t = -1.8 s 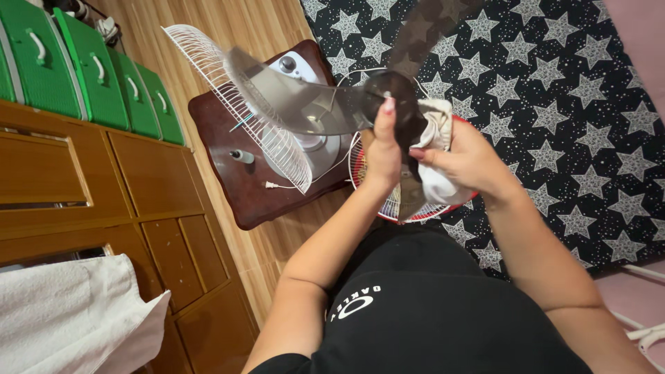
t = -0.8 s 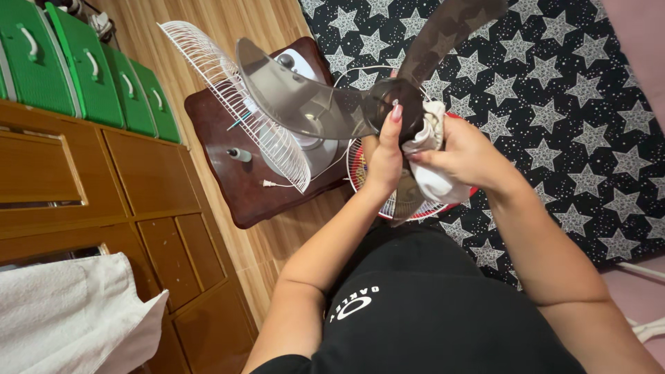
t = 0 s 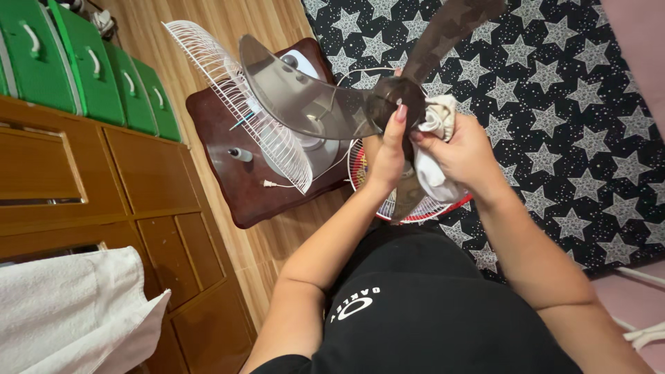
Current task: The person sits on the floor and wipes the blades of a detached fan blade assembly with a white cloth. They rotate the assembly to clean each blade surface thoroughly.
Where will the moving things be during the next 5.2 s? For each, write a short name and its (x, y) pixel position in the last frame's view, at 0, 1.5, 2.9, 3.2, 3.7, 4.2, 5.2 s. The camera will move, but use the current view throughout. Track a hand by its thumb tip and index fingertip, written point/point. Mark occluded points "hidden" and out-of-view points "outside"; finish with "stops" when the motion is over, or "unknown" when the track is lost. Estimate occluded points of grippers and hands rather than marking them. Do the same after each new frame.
smoky translucent fan blade assembly: (396, 105) (391, 108) (390, 106) (403, 114) (402, 111) (380, 104) (326, 82)
white cleaning cloth: (436, 143) (428, 152) (432, 145) (428, 169) (426, 160) (424, 149) (416, 187)
left hand: (401, 114)/(397, 87) (396, 113)/(395, 83) (389, 112)/(404, 97) (404, 122)/(394, 81) (407, 118)/(405, 82) (370, 103)/(387, 93) (314, 90)/(330, 72)
right hand: (415, 135)/(414, 125) (406, 138)/(408, 119) (414, 128)/(418, 109) (406, 148)/(406, 128) (405, 143)/(411, 120) (407, 135)/(412, 117) (406, 154)/(404, 151)

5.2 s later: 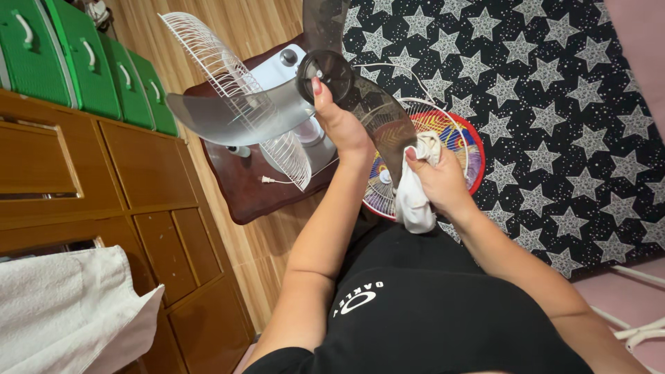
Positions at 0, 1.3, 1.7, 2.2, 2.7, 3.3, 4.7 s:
smoky translucent fan blade assembly: (326, 79) (363, 90) (370, 84) (386, 94) (402, 131) (412, 132) (439, 167)
white cleaning cloth: (416, 185) (453, 151) (473, 133) (539, 104) (546, 102) (499, 112) (512, 95)
left hand: (314, 87)/(330, 68) (404, 121)/(400, 147) (440, 186)/(439, 130) (428, 135)/(445, 63) (411, 164)/(390, 114) (435, 148)/(399, 110) (462, 181)/(415, 167)
right hand: (406, 152)/(404, 150) (441, 131)/(442, 124) (465, 116)/(463, 109) (512, 108)/(526, 83) (527, 110)/(537, 82) (535, 103)/(514, 73) (506, 58)/(512, 49)

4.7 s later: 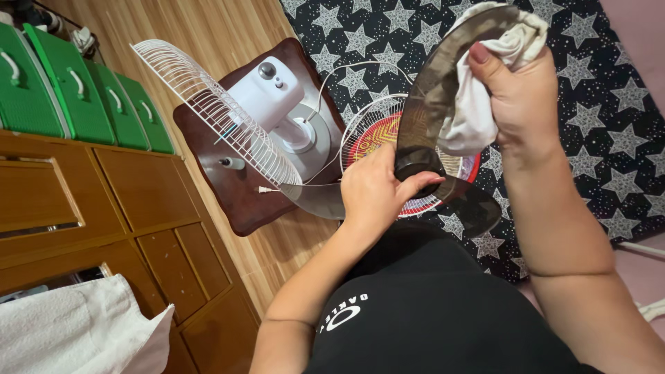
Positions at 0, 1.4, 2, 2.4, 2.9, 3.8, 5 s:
smoky translucent fan blade assembly: (418, 166) (407, 169) (402, 179) (396, 182) (396, 183) (393, 182) (398, 189)
white cleaning cloth: (481, 88) (439, 85) (442, 82) (445, 81) (464, 68) (436, 116) (469, 72)
left hand: (441, 179)/(394, 168) (410, 150)/(389, 130) (390, 141)/(390, 138) (387, 140)/(384, 135) (389, 144)/(389, 145) (384, 138)/(374, 133) (389, 144)/(377, 160)
right hand: (471, 52)/(476, 42) (428, 77)/(439, 55) (430, 77)/(435, 50) (452, 56)/(449, 38) (458, 50)/(452, 44) (414, 98)/(419, 69) (457, 54)/(464, 30)

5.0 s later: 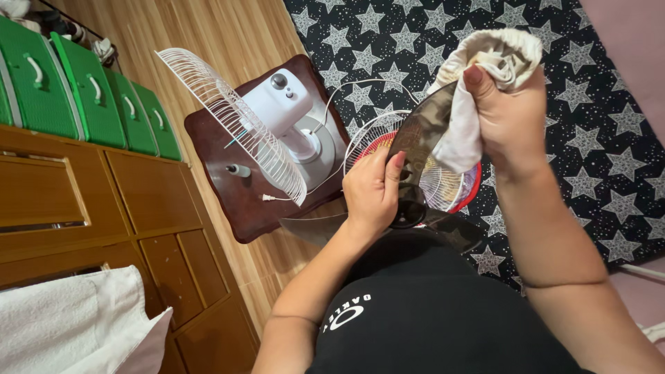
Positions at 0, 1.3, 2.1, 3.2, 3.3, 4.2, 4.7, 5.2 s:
smoky translucent fan blade assembly: (408, 197) (408, 198) (408, 198) (406, 190) (406, 190) (396, 187) (410, 185) (407, 180)
white cleaning cloth: (480, 88) (469, 88) (483, 86) (448, 101) (448, 97) (453, 124) (446, 119) (445, 124)
left hand: (401, 154)/(388, 169) (394, 154)/(394, 143) (401, 157)/(397, 157) (396, 153)/(387, 144) (395, 154)/(389, 147) (375, 142)/(376, 147) (397, 147)/(392, 154) (399, 135)/(387, 151)
right hand: (469, 71)/(476, 50) (457, 75)/(468, 47) (472, 78)/(479, 53) (442, 87)/(446, 64) (449, 80)/(451, 59) (479, 86)/(450, 78) (444, 93)/(439, 80) (450, 91)/(440, 89)

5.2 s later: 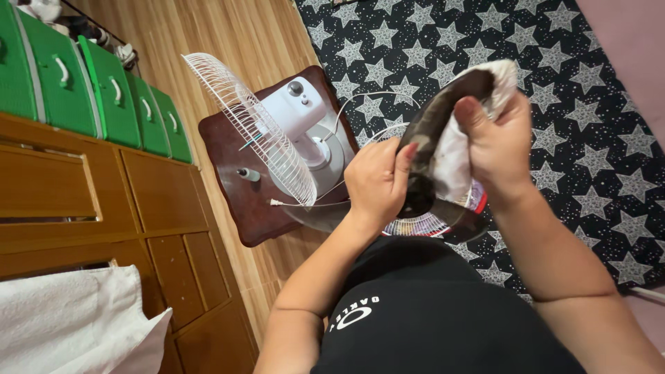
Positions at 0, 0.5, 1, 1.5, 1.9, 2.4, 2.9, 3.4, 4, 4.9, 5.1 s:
white cleaning cloth: (459, 135) (472, 124) (431, 123) (447, 95) (456, 77) (451, 82) (459, 74) (444, 89) (431, 91) (403, 121) (409, 115)
left hand: (413, 143)/(399, 158) (410, 150)/(409, 132) (415, 156)/(407, 140) (435, 168)/(417, 145) (444, 173)/(422, 143) (445, 174)/(423, 141) (442, 175)/(421, 146) (397, 169)/(413, 141) (391, 167)/(410, 133) (380, 165)/(398, 133) (384, 162)/(402, 133)
right hand: (466, 103)/(456, 101) (530, 67)/(509, 60) (416, 153)/(426, 144) (441, 100)/(462, 94) (458, 83)/(468, 80) (452, 89)/(459, 90) (457, 78)/(469, 81) (440, 101)/(457, 93) (429, 99)/(440, 95) (401, 129)/(410, 120) (408, 122)/(415, 114)

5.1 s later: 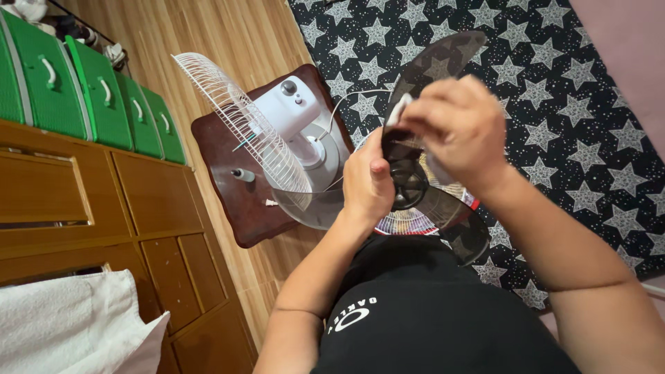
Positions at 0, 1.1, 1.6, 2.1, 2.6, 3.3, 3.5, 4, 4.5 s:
white cleaning cloth: (403, 112) (481, 127) (476, 120) (481, 123) (482, 130) (470, 139) (400, 172) (404, 143) (407, 133)
left hand: (378, 161)/(396, 130) (380, 165)/(404, 127) (381, 164)/(407, 130) (373, 157)/(401, 127) (375, 156)/(401, 129) (384, 132)/(403, 134) (374, 135)/(402, 135) (375, 132)/(384, 149) (378, 129)/(380, 152)
right hand: (402, 119)/(408, 111) (400, 165)/(398, 154) (407, 161)/(398, 151) (406, 162)/(405, 152) (398, 163)/(398, 152) (396, 178)/(400, 165) (402, 184)/(404, 169) (406, 153)/(412, 144) (401, 142)/(413, 131)

